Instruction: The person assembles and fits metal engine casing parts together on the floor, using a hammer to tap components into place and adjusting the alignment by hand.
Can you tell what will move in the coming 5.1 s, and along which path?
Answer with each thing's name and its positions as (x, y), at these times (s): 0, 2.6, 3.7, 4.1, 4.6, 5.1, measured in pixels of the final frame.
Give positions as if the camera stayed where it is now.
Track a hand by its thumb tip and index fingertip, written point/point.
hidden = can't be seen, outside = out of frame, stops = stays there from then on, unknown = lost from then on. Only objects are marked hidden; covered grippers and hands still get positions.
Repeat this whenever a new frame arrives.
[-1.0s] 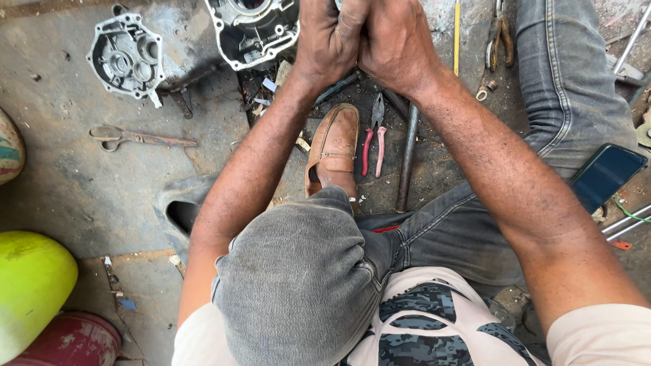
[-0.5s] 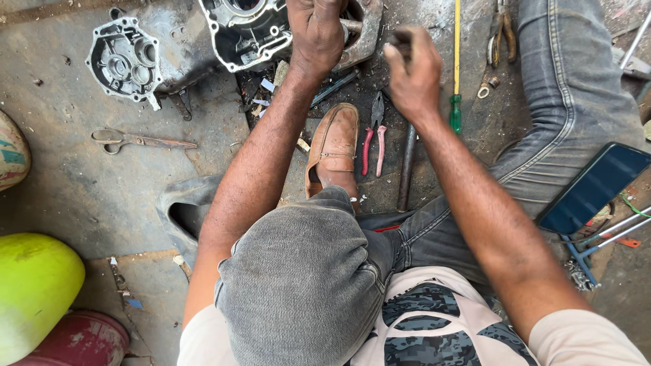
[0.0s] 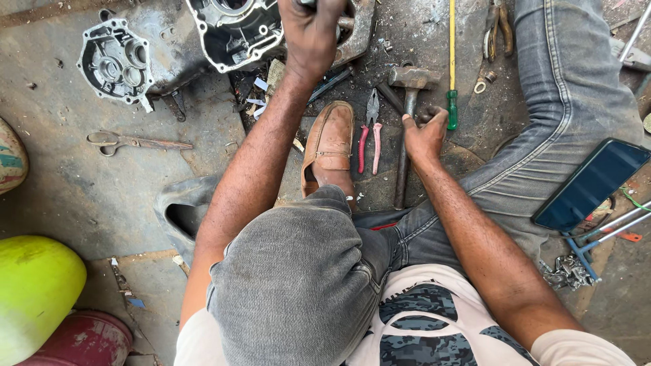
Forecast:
aluminium engine crankcase half: (186, 41) (178, 27) (190, 28) (192, 32) stops
long steel rod: (306, 3) (446, 5) stops
left hand: (330, 3)/(346, 11) outside (189, 55)/(208, 53) (208, 66)/(212, 60) (202, 70)/(209, 61) (180, 71)/(193, 61)
right hand: (403, 110)/(433, 98) (308, 1)/outside (289, 26)/(269, 25) (300, 38)/(291, 37) (299, 43)/(283, 40) (299, 46)/(281, 41)

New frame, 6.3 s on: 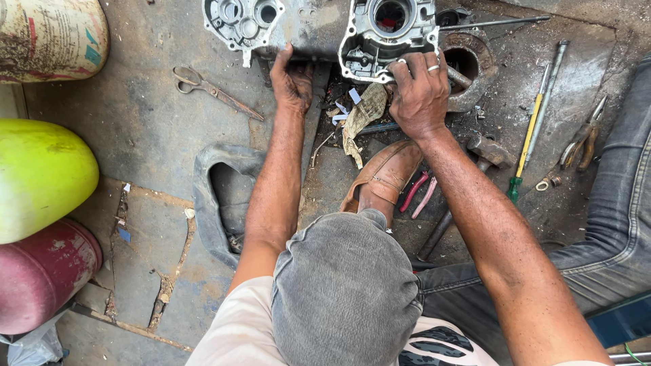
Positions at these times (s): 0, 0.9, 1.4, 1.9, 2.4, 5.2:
left hand: (287, 41)/(292, 34) (326, 46)/(305, 38) (418, 33)/outside (386, 20)/outside (391, 10)/outside outside
right hand: (405, 76)/(395, 69) (392, 85)/(387, 71) (389, 86)/(385, 72) (381, 88)/(380, 73) (391, 93)/(381, 63) unknown

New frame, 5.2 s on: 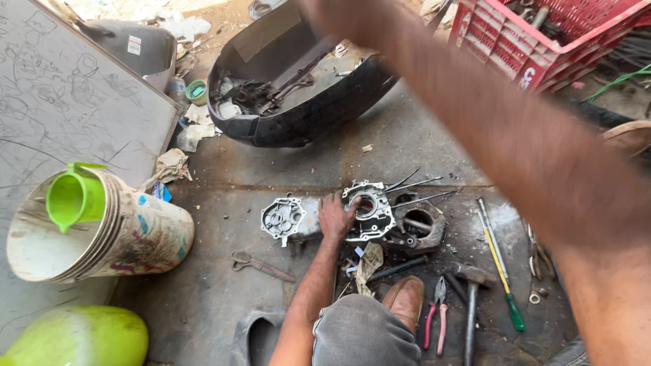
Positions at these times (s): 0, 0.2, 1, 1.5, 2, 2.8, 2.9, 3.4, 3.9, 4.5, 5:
aluminium engine crankcase half: (328, 216) (327, 217) (316, 218) (313, 218) (312, 217) (313, 218) (313, 218) (313, 218) (314, 220) (317, 219) (320, 219)
left hand: (364, 194)/(340, 186) (362, 194)/(338, 186) (341, 201)/(323, 194) (326, 207)/(323, 202) (323, 206)/(320, 199) (319, 208)/(314, 199) (319, 206)/(316, 198) (325, 203)/(316, 196) (328, 201)/(317, 193) (333, 202)/(319, 190) (336, 200)/(322, 189)

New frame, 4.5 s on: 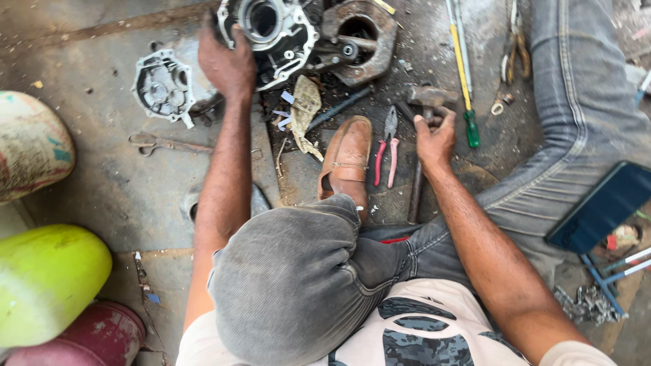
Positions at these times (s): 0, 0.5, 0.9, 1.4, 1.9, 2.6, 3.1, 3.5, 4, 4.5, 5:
aluminium engine crankcase half: (222, 59) (224, 58) (220, 59) (217, 60) (221, 61) (224, 65) (224, 67) (225, 61) (232, 54) stops
dark steel chisel: (406, 111) (406, 111) (406, 111) (406, 111) (406, 111) (406, 111) (406, 111) (406, 109) (407, 106) (407, 103) (405, 97)
crumpled yellowish paper scrap: (304, 110) (304, 110) (304, 110) (304, 110) (304, 110) (304, 110) (298, 115) (279, 125) stops
left hand: (234, 24)/(205, 8) (237, 21)/(208, 6) (234, 25)/(206, 10) (229, 24)/(203, 11) (233, 24)/(205, 12) (238, 20)/(230, 27) (237, 25)/(217, 19) (240, 25)/(213, 14) (249, 17)/(219, 2) (248, 15)/(218, 0) (249, 12)/outside
right hand: (416, 112)/(436, 101) (416, 112)/(437, 101) (413, 112)/(436, 99) (439, 105)/(456, 99) (391, 118)/(395, 103) (354, 124)/(343, 113) (317, 161)/(295, 149) (400, 114)/(404, 93) (393, 118)/(404, 92) (404, 106)/(411, 90) (401, 95)/(408, 83)

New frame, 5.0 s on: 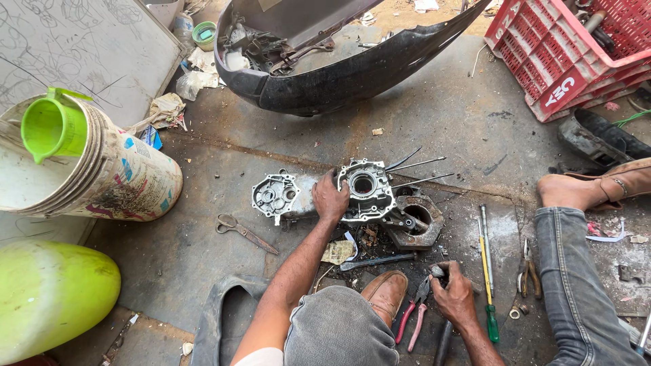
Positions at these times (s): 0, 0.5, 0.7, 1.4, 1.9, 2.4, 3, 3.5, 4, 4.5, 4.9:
dark steel chisel: (439, 271) (437, 273) (436, 274) (433, 277) (434, 277) (440, 239) (418, 211) stops
right hand: (432, 273)/(440, 266) (429, 276)/(436, 270) (429, 275)/(435, 269) (427, 282)/(430, 273) (430, 281)/(432, 274) (441, 244)/(449, 241) (416, 212)/(425, 208) (411, 209)/(421, 196) (412, 213)/(423, 192) (415, 216)/(428, 196) (415, 216)/(428, 198)

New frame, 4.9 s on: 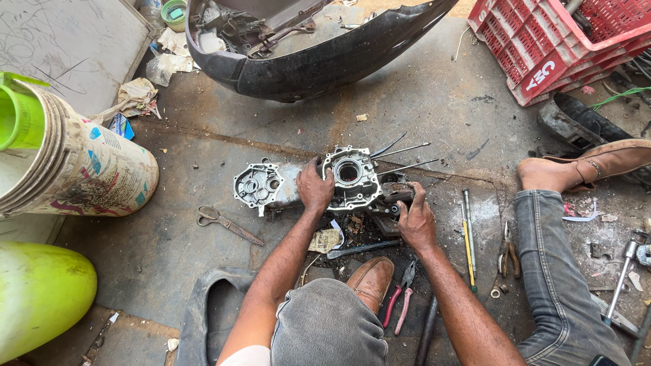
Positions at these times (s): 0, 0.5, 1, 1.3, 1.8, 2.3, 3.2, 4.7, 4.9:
dark steel chisel: (401, 196) (399, 196) (398, 195) (399, 192) (352, 175) (379, 189) (403, 203) hidden hidden
left hand: (329, 167)/(316, 154) (331, 167)/(316, 153) (332, 165)/(317, 153) (331, 165)/(317, 152) (334, 167)/(318, 153) (330, 168)/(313, 155) (326, 170)/(312, 159) (410, 202)/(408, 166) (410, 205)/(407, 166)
right hand: (400, 202)/(413, 184) (400, 202)/(413, 184) (400, 202)/(413, 184) (400, 194)/(413, 178) (356, 185)/(386, 151) (379, 192)/(403, 165) (407, 210)/(413, 189) (402, 195)/(398, 179) (403, 198)/(400, 180)

